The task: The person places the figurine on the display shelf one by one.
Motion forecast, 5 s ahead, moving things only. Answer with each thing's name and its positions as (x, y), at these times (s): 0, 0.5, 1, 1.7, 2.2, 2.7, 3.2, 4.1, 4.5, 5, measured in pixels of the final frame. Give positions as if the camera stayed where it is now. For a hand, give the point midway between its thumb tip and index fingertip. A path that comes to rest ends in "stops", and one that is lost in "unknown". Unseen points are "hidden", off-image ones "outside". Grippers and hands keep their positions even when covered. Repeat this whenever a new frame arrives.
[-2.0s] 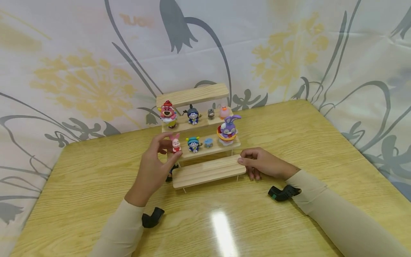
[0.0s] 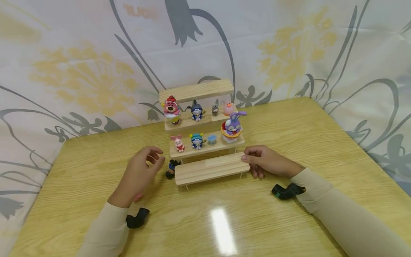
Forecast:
blue and black toy person figure: (173, 168) (173, 168) (173, 166) (173, 167) (171, 167) (169, 166) (160, 157) (155, 152) (176, 156) (204, 160)
left hand: (166, 155) (172, 165) (174, 170) (174, 172) (172, 171) (169, 166) (161, 154) (154, 144) (176, 150) (206, 154)

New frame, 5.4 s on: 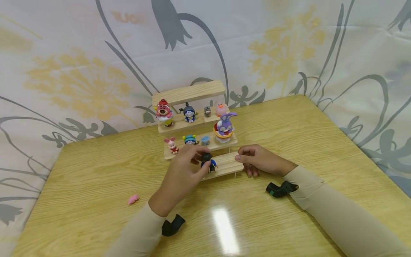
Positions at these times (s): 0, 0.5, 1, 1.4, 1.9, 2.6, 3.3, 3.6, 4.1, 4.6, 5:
tiny pink toy figurine: (133, 199) (133, 199) (133, 199) (133, 199) (133, 199) (133, 199) (133, 199) (133, 200) (133, 196) (144, 187) (154, 180)
left hand: (212, 157) (215, 161) (216, 161) (205, 163) (173, 172) (143, 194) (140, 199) (142, 198) (141, 195) (151, 185) (163, 179)

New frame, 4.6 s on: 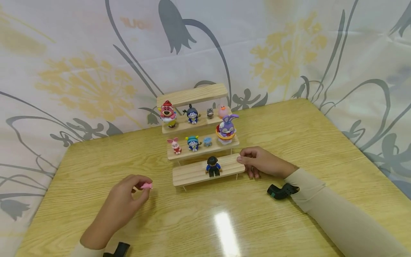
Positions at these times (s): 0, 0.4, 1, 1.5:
tiny pink toy figurine: (147, 186) (158, 179) (189, 169) (195, 171)
left hand: (154, 184) (166, 178) (195, 170) (201, 171)

